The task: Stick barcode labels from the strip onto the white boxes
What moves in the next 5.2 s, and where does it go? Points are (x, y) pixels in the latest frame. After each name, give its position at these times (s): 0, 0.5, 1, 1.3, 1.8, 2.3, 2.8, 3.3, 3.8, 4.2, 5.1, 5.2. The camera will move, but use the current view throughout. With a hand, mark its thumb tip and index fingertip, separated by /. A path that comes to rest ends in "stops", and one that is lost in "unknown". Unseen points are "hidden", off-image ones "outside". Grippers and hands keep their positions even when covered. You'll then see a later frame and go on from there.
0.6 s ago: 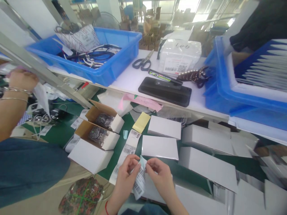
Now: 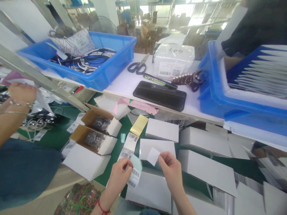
barcode label strip with light blue backing: (134, 171) (134, 189) (133, 176) (136, 165) (150, 142) (154, 138) (156, 137) (156, 136) (151, 142) (156, 161) (160, 166) (160, 162)
white barcode label: (153, 156) (147, 161) (150, 153) (152, 145) (160, 129) hidden hidden hidden (162, 125) stops
left hand: (130, 168)/(132, 170) (145, 161)/(141, 167) (143, 154)/(141, 158) (146, 145)/(144, 149) (156, 128)/(155, 130) (156, 125)/(158, 127) (156, 125)/(158, 128) (156, 125)/(157, 126) (153, 127)/(149, 127) (152, 146)/(148, 146) (158, 158)/(155, 162) (158, 154)/(155, 159)
right hand: (158, 156)/(158, 161) (148, 169)/(146, 169) (159, 154)/(158, 157) (159, 147)/(159, 152) (166, 130)/(166, 135) (169, 128)/(167, 131) (169, 128)/(166, 131) (169, 128)/(167, 131) (168, 126)/(169, 127) (157, 163)/(157, 150) (163, 162)/(160, 161) (163, 157)/(161, 157)

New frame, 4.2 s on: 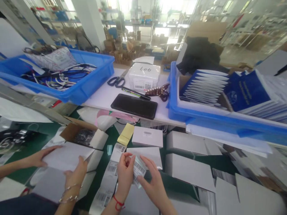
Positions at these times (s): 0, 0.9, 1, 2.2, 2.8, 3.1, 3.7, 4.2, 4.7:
barcode label strip with light blue backing: (139, 171) (144, 176) (145, 171) (145, 166) (143, 167) (145, 186) outside outside outside
white barcode label: (140, 162) (144, 166) (144, 162) (143, 155) stops
white barcode label: hidden hidden hidden hidden hidden (145, 175) outside (137, 199) (137, 195)
left hand: (135, 155)/(132, 157) (142, 167)/(140, 172) (142, 163)/(141, 169) (144, 163)/(148, 157) (133, 164)/(139, 156) (135, 167)/(137, 162) outside outside/(130, 214) outside/(140, 211)
right hand: (140, 172)/(140, 159) (146, 170)/(145, 170) (147, 165)/(146, 166) (148, 157)/(146, 160) (145, 163)/(144, 166) (146, 185)/(147, 189) outside (141, 204)/(140, 206) (141, 199)/(139, 201)

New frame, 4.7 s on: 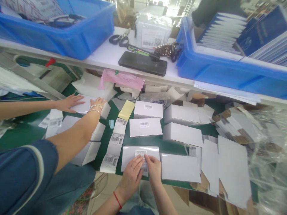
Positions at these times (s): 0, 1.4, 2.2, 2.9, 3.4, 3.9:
barcode label strip with light blue backing: (143, 165) (143, 166) (173, 181) (194, 181) (190, 177) (191, 179)
white barcode label: hidden hidden (172, 174) (192, 168) (187, 163) (185, 163)
left hand: (141, 169)/(145, 160) (137, 163)/(141, 154) (171, 172)/(168, 170) (192, 169)/(189, 173) (186, 170)/(186, 168) (191, 175)/(193, 167)
right hand: (145, 155)/(143, 157) (144, 158)/(143, 160) (179, 187)/(172, 179) (196, 171)/(190, 171) (190, 165)/(185, 169) (191, 167)/(186, 171)

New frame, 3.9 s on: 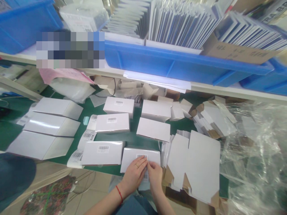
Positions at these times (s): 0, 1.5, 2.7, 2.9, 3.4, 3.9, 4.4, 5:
barcode label strip with light blue backing: (144, 173) (137, 174) (108, 149) (106, 148) (107, 148) (109, 147) (112, 148) (112, 148)
left hand: (145, 169)/(149, 162) (95, 169)/(100, 156) (97, 167)/(100, 152) (96, 167)/(101, 152) (96, 167)/(101, 152) (95, 167)/(101, 152) (95, 167)/(101, 152) (98, 169)/(102, 151)
right hand: (147, 162)/(144, 166) (137, 174)/(140, 175) (96, 166)/(101, 153) (95, 166)/(99, 153) (97, 165)/(98, 153) (102, 164)/(102, 153) (105, 165)/(104, 153) (106, 165)/(106, 153)

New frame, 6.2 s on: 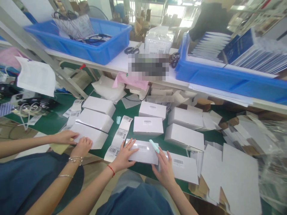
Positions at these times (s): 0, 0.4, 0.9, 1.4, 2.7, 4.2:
barcode label strip with light blue backing: (155, 146) (177, 160) (200, 154) (203, 143) (192, 140) (199, 148)
white barcode label: hidden (175, 151) (196, 144) (203, 137) (187, 131) (187, 131)
white barcode label: hidden (176, 160) (199, 152) (203, 142) hidden (199, 146)
left hand: (134, 160)/(140, 149) (178, 149)/(172, 149) (200, 143)/(191, 147) (180, 123)/(178, 119) (192, 139)/(195, 133) (192, 136)/(196, 137)
right hand: (154, 163)/(154, 152) (183, 164)/(179, 159) (202, 145)/(198, 147) (208, 139)/(204, 141) (191, 132)/(188, 135) (201, 148)/(198, 148)

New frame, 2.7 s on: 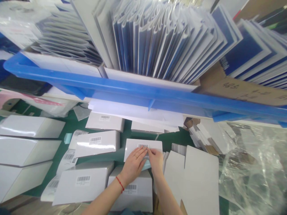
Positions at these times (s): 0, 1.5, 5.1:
barcode label strip with light blue backing: (146, 160) (150, 172) hidden
left hand: (144, 160)/(148, 151) (142, 159)/(148, 157) (149, 129)/(153, 126)
right hand: (148, 148)/(145, 151) (152, 173)/(151, 171) unknown

